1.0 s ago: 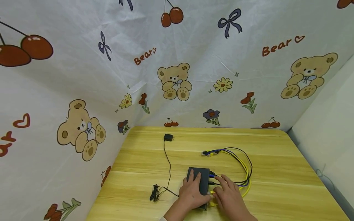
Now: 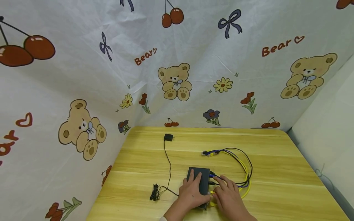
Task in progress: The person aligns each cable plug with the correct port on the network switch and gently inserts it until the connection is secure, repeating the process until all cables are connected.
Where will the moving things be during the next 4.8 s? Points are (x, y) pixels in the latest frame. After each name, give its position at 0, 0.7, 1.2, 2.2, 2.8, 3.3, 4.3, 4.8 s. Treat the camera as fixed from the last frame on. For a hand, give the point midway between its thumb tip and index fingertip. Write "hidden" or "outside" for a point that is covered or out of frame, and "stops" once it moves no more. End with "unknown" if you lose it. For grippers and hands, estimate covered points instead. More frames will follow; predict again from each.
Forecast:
right hand: (216, 198) (216, 195) (214, 195) (215, 193) (215, 199) (217, 201) (217, 210) (216, 201)

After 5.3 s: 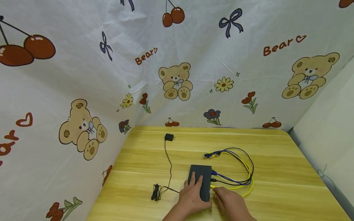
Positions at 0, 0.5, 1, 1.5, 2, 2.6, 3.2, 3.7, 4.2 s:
right hand: (216, 196) (216, 197) (216, 198) (215, 198) (215, 197) (214, 197) (217, 207) (215, 189) (220, 186)

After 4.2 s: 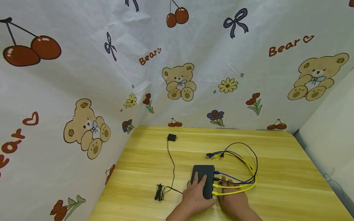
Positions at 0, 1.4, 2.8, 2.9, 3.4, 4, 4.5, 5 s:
black ethernet cable: (257, 160) (252, 175) (248, 173) (248, 173) (247, 174) (247, 173) (247, 172) hidden
right hand: (223, 188) (219, 204) (216, 205) (217, 205) (215, 205) (220, 204) (230, 190) unknown

